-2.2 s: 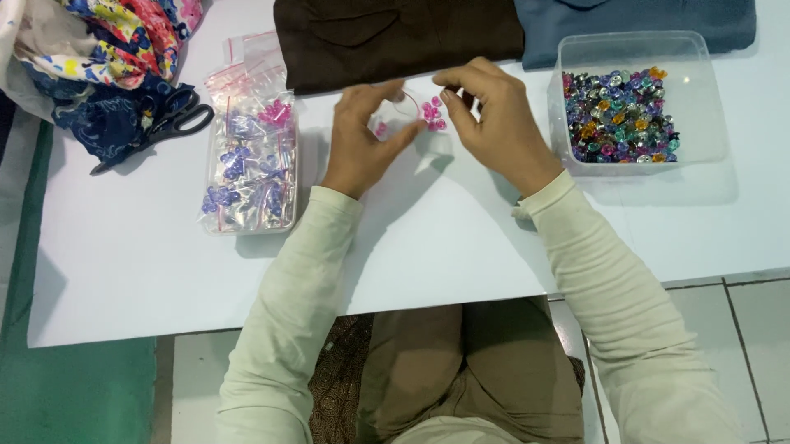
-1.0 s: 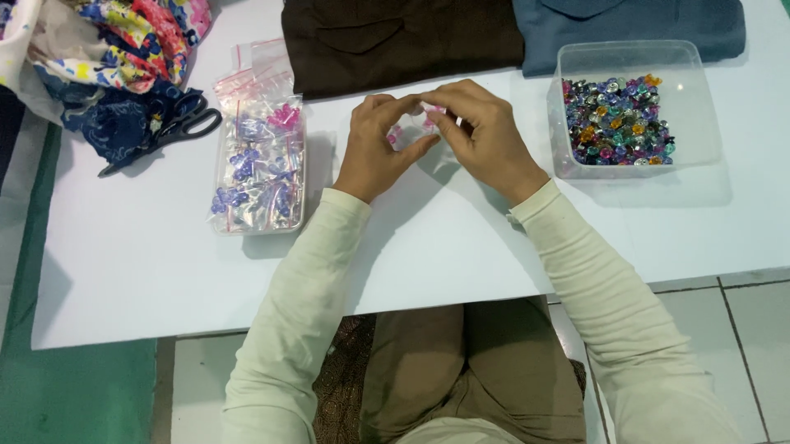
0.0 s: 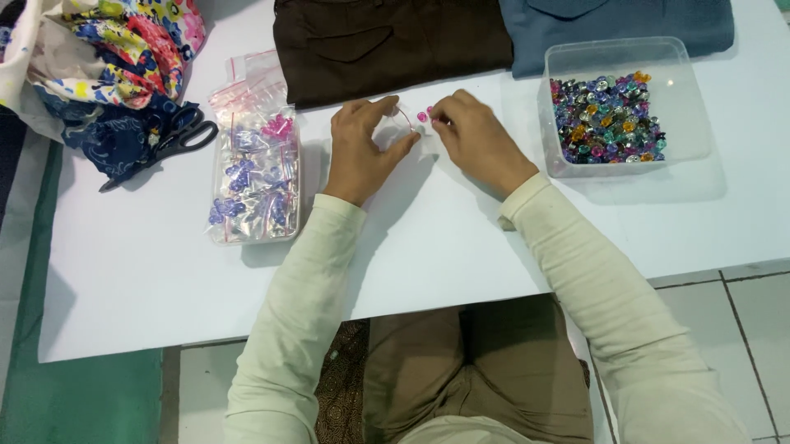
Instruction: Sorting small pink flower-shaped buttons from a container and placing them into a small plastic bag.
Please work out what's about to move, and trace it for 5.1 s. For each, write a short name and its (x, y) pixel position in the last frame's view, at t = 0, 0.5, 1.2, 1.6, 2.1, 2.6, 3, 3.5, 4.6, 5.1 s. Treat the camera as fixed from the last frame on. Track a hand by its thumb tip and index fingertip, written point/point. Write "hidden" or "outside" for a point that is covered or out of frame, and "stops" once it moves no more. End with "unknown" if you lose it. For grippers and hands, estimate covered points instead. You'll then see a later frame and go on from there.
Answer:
small clear zip bag: (394, 128) (402, 130) (401, 134) (400, 139) (406, 145) (416, 167) (450, 170) (440, 158) (417, 136) (417, 134)
left hand: (414, 139)/(397, 101) (425, 138)/(407, 100) (420, 143)/(401, 107) (425, 146)/(411, 109) (428, 159)/(418, 113) (417, 156)/(419, 138) (435, 161)/(432, 157) (422, 151)/(412, 164) (405, 138)/(395, 139) (401, 132)/(397, 139)
right hand: (436, 122)/(435, 118) (448, 97)/(434, 86) (430, 112)/(420, 105) (420, 125)/(408, 119) (426, 140)/(413, 121) (428, 147)/(427, 142) (440, 138)/(430, 117) (453, 144)/(444, 124) (435, 132)/(434, 128) (419, 142)/(419, 114)

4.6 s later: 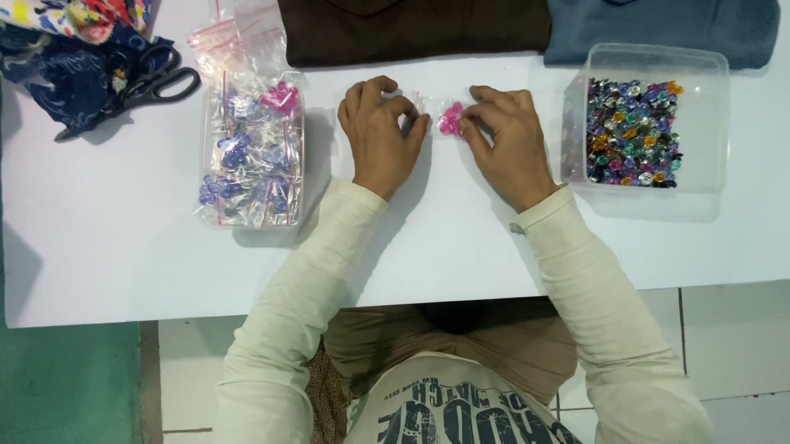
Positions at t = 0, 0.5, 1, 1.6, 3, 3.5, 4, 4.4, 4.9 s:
small clear zip bag: (439, 116) (440, 116) (445, 126) (448, 161) (289, 136) (260, 146) stops
left hand: (425, 116)/(414, 117) (423, 110)/(416, 117) (425, 124)/(420, 124) (431, 152)/(436, 139) (225, 153)/(221, 159) (222, 150)/(209, 159) (359, 164)/(356, 153) (436, 92)/(438, 58) (637, 118)/(648, 115)
right hand: (464, 120)/(463, 114) (444, 129)/(449, 96) (440, 147)/(457, 129) (442, 145)/(437, 132) (310, 116)/(297, 97) (241, 186)/(244, 159) (381, 87)/(396, 53) (459, 130)/(449, 118) (667, 136)/(654, 161)

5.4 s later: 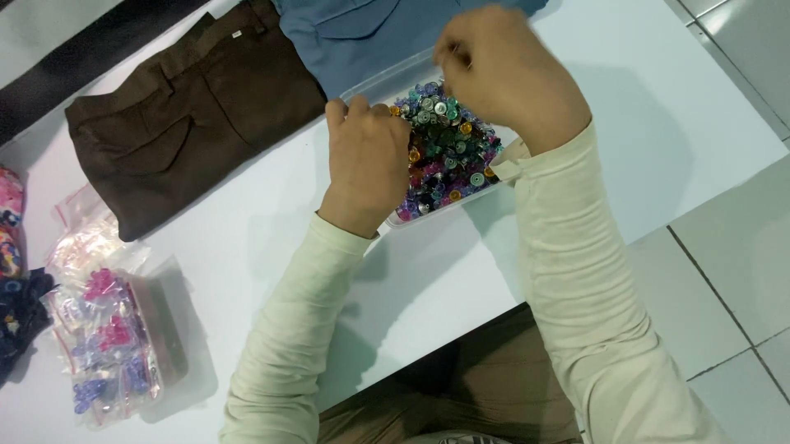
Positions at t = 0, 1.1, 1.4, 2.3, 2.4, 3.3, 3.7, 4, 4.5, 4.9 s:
left hand: (378, 152)/(395, 155) (370, 136)/(377, 148) (349, 137)/(383, 135) (353, 129)/(372, 131) (363, 138)/(379, 145) (452, 133)/(450, 119) (383, 135)/(397, 140) (394, 131)/(403, 129) (395, 94)/(402, 108) (370, 125)/(387, 126)
right hand: (460, 66)/(451, 86) (436, 143)/(433, 143) (442, 100)/(438, 110) (444, 108)/(429, 117) (431, 92)/(424, 104) (488, 76)/(479, 99) (476, 81)/(462, 93) (454, 111)/(446, 113) (413, 73)/(404, 49) (449, 116)/(440, 123)

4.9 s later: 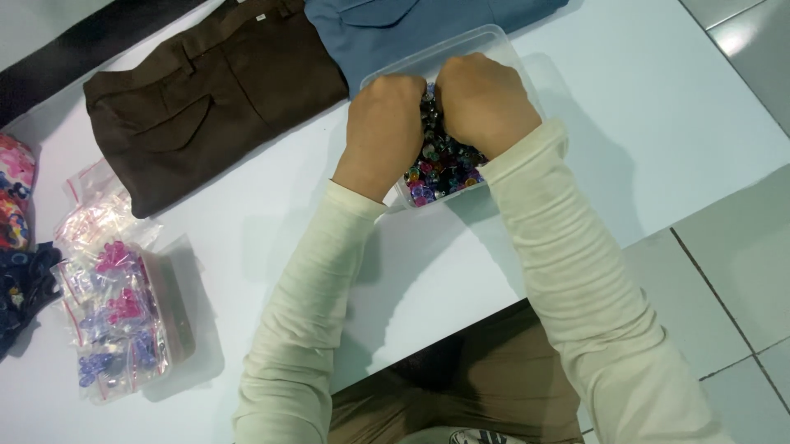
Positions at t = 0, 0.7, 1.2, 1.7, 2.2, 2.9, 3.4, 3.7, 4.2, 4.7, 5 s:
pink flower button: hidden (356, 86) (272, 196) (273, 194) (279, 189) stops
pink flower button: hidden (402, 63) (298, 192) (290, 180) stops
left hand: (393, 116)/(410, 117) (365, 88)/(363, 83) (268, 201)/(267, 187) (265, 201)/(254, 182) (259, 206)/(254, 174) (338, 200)/(352, 179) (412, 140)/(421, 137) (417, 110)/(423, 122) (394, 158)/(408, 169) (379, 125)/(394, 125) (395, 151)/(406, 151)
right hand: (472, 111)/(463, 117) (391, 72)/(394, 68) (292, 198)/(284, 195) (283, 189)/(273, 182) (286, 196)/(269, 171) (446, 174)/(440, 167) (456, 112)/(464, 119) (453, 105)/(454, 121) (458, 119)/(442, 119) (433, 133)/(420, 133) (485, 104)/(457, 101)

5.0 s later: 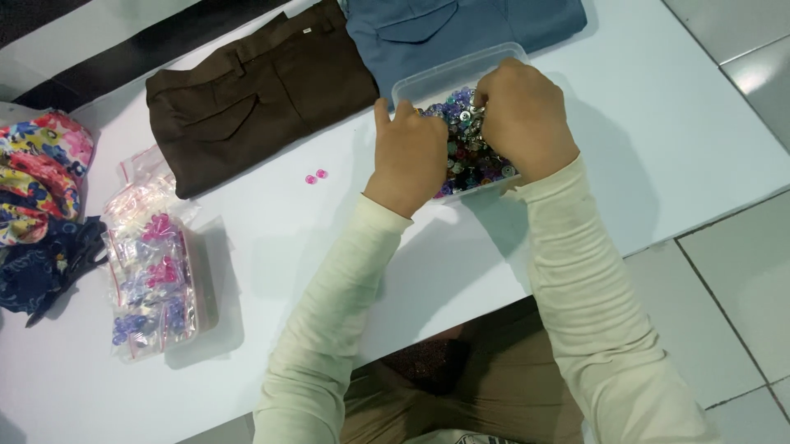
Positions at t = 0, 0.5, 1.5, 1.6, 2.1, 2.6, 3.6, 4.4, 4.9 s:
pink flower button: hidden hidden hidden hidden hidden hidden (380, 134) (312, 197) (309, 196)
pink flower button: hidden hidden hidden hidden hidden hidden (412, 101) (320, 191) (324, 188)
left hand: (419, 151)/(430, 152) (433, 140)/(441, 141) (420, 136)/(442, 144) (437, 135)/(449, 141) (423, 128)/(438, 137) (414, 135)/(436, 140) (376, 137)/(381, 130) (306, 206)/(304, 193) (303, 204)/(300, 195)
right hand: (505, 113)/(480, 109) (479, 141)/(474, 149) (485, 111)/(480, 116) (468, 142)/(474, 138) (487, 114)/(476, 121) (496, 127)/(489, 127) (410, 106)/(396, 97) (321, 194)/(311, 195) (327, 194)/(321, 189)

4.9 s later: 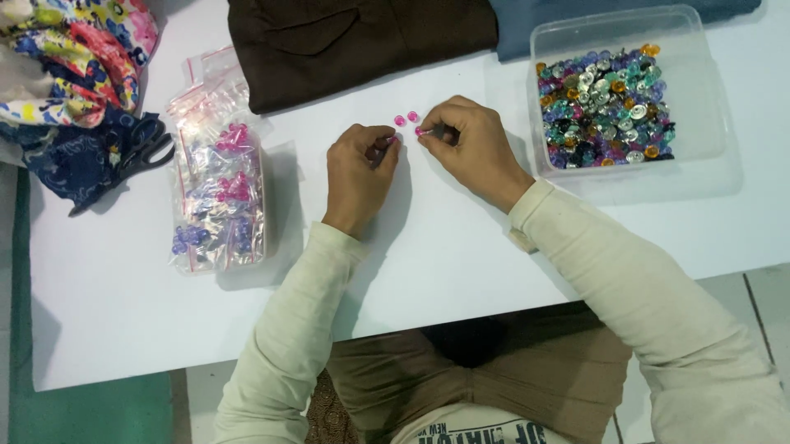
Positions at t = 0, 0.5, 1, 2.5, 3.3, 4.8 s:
left hand: (394, 143)/(393, 133) (401, 134)/(402, 133) (401, 135)/(397, 126) (559, 85)/(594, 84) (547, 72)/(578, 43) (565, 70)/(560, 81)
right hand: (427, 138)/(424, 131) (420, 131)/(419, 127) (424, 138)/(423, 131) (771, 87)/(745, 79) (604, 83)/(604, 87) (621, 78)/(597, 80)

